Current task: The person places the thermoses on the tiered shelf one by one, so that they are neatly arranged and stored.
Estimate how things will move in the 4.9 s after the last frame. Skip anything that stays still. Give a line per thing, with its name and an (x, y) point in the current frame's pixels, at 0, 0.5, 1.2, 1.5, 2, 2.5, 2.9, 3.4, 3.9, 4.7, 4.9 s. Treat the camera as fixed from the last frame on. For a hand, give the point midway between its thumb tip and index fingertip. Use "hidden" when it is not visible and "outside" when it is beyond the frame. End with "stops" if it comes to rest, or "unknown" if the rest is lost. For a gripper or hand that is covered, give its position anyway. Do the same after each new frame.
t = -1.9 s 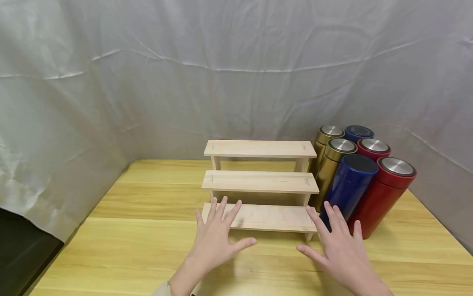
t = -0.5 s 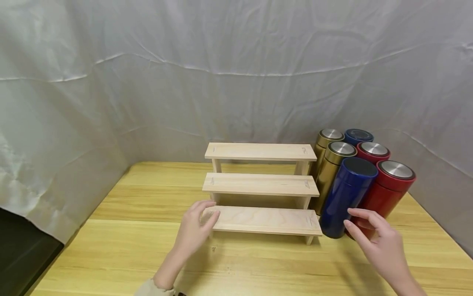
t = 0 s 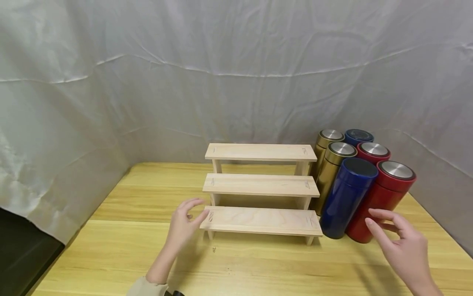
glossy red thermos: (382, 201) (382, 201) (382, 201) (382, 201) (381, 200) (381, 201) (387, 204) (393, 210) (387, 209) (364, 202) (361, 200)
left hand: (208, 206) (207, 209) (212, 212) stops
right hand: (370, 217) (388, 214) (400, 203) (393, 202) (384, 200) (382, 201) (387, 204) (391, 210) (386, 208) (364, 201) (360, 200)

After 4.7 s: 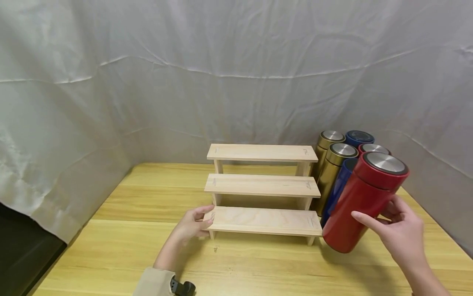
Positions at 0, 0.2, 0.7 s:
glossy red thermos: (365, 201) (362, 199) (343, 189)
right hand: (365, 201) (362, 200) (349, 192)

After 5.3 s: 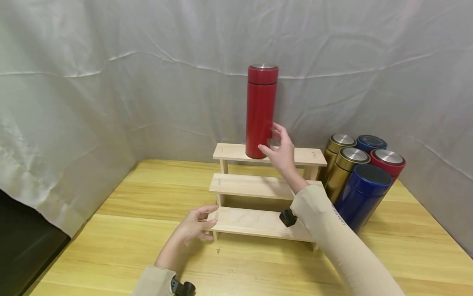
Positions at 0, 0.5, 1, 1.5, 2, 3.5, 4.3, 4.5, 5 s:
glossy red thermos: (261, 111) (245, 109) stops
right hand: (266, 133) (253, 133) (255, 137) (266, 143) (273, 153) (332, 191) (384, 184) (389, 182) (377, 186)

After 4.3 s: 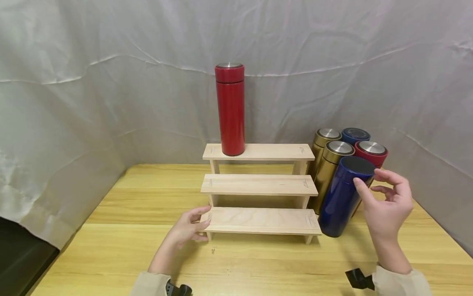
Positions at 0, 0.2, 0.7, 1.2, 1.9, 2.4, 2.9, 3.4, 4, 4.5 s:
glossy blue thermos: (346, 196) (346, 196) (346, 196) (346, 196) (345, 195) (347, 194) (354, 182) (355, 169) (342, 151) (328, 132)
right hand: (367, 175) (372, 173) (363, 177) (355, 182) (351, 189) (353, 188) (362, 178) (361, 164) (348, 143) (335, 123)

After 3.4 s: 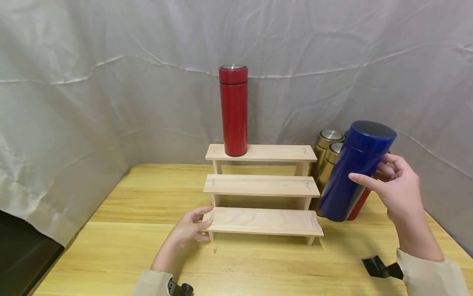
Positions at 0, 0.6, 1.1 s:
glossy blue thermos: (357, 170) (344, 152) (331, 133)
right hand: (364, 166) (351, 144) (337, 124)

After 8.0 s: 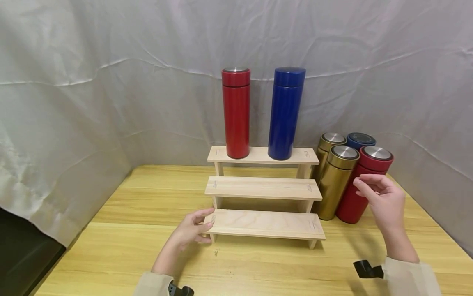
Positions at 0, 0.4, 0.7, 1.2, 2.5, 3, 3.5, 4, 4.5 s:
matte red thermos: (364, 184) (364, 184) (364, 184) (364, 184) (369, 185) (371, 183) (376, 184) (387, 187) (388, 186)
right hand: (358, 180) (371, 179) (383, 175) (379, 179) (369, 185) (373, 185) (376, 184) stops

